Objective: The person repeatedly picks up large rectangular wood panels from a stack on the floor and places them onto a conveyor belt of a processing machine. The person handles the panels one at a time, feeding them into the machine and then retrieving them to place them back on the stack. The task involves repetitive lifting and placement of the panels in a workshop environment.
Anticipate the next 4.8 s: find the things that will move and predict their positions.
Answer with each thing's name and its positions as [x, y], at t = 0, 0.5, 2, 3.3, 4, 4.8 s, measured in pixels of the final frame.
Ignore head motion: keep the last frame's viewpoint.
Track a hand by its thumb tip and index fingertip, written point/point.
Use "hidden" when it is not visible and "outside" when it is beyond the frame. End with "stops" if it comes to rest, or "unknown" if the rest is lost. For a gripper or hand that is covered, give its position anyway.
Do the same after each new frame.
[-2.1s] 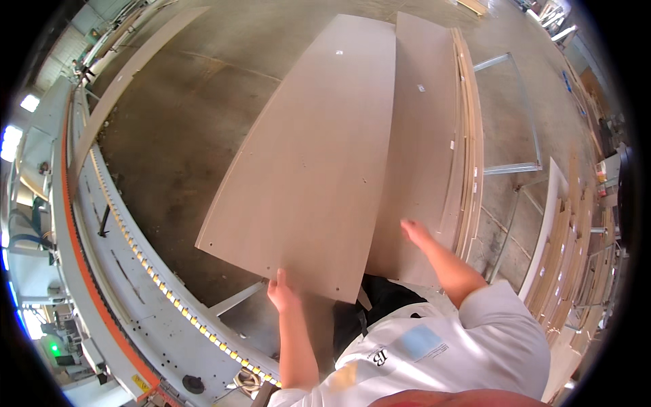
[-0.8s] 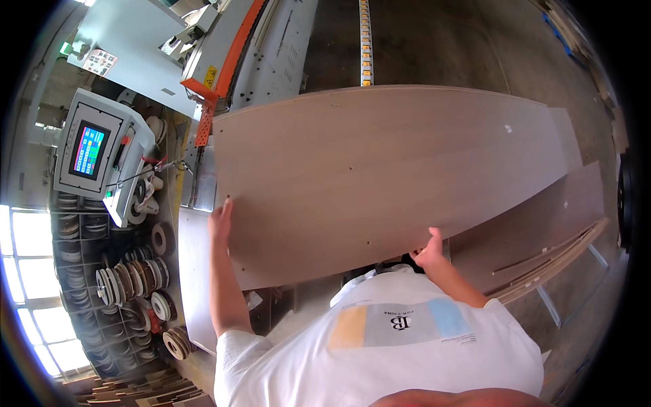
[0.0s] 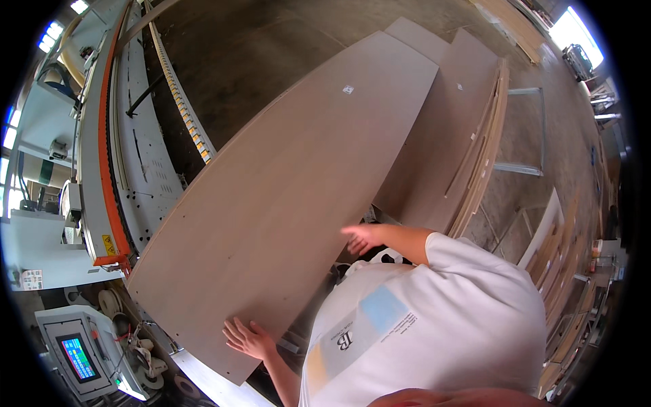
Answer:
large brown wood panel: [290, 193] [294, 182] [281, 223] [244, 241] [228, 202] [407, 44]
left hand: [251, 323]/[234, 319] [256, 321]/[237, 324] [227, 330]/[213, 330] [201, 324]/[190, 323] [174, 283]/[165, 284] [229, 219]/[223, 212]
right hand: [344, 231]/[348, 242] [395, 145]/[391, 155] [425, 179]/[407, 193] [403, 172]/[391, 186] [372, 144]/[370, 153] [420, 262]/[420, 268]

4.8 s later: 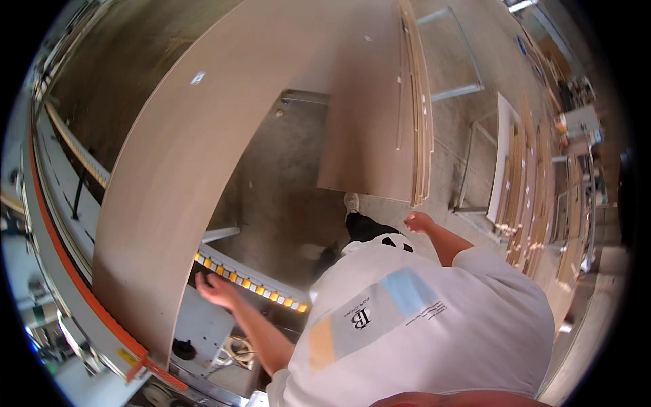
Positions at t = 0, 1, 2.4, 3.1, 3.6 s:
large brown wood panel with a groove: [366, 97] [366, 97] [349, 110] [338, 105] [340, 96]
left hand: [210, 277]/[202, 273] [314, 203]/[314, 204] [309, 158]/[304, 168] [269, 154]/[260, 156] [315, 183]/[321, 189]
right hand: [404, 222]/[406, 226] [393, 217]/[394, 223] [366, 200]/[357, 208] [337, 197]/[335, 204] [368, 210]/[367, 213]

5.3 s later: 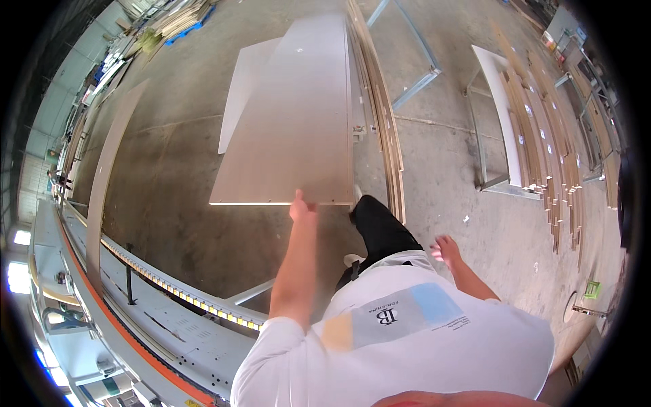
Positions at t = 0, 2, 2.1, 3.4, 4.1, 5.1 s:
large brown wood panel with a groove: [297, 112] [247, 292] [252, 283] [265, 191] [272, 210] [293, 288]
left hand: [299, 189]/[303, 191] [302, 382]/[292, 389] [307, 368]/[294, 374] [323, 315]/[312, 345] [318, 322]/[312, 344] [316, 377]/[311, 390]
right hand: [436, 240]/[435, 239] [347, 264]/[363, 267] [350, 253]/[365, 256] [354, 110]/[355, 121] [353, 84]/[354, 96] [354, 111]/[357, 124]

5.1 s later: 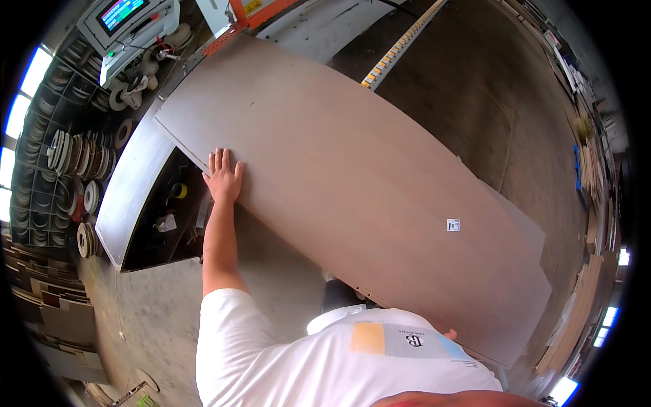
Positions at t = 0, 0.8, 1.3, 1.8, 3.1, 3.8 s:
large brown wood panel with a groove: [361, 198] [346, 176] [372, 152] [425, 132] [529, 183] [529, 183]
right hand: [461, 319]/[449, 314] [470, 296]/[457, 296] [476, 282]/[463, 282] [481, 263]/[472, 264] [268, 331]/[264, 319] [228, 323]/[230, 322]

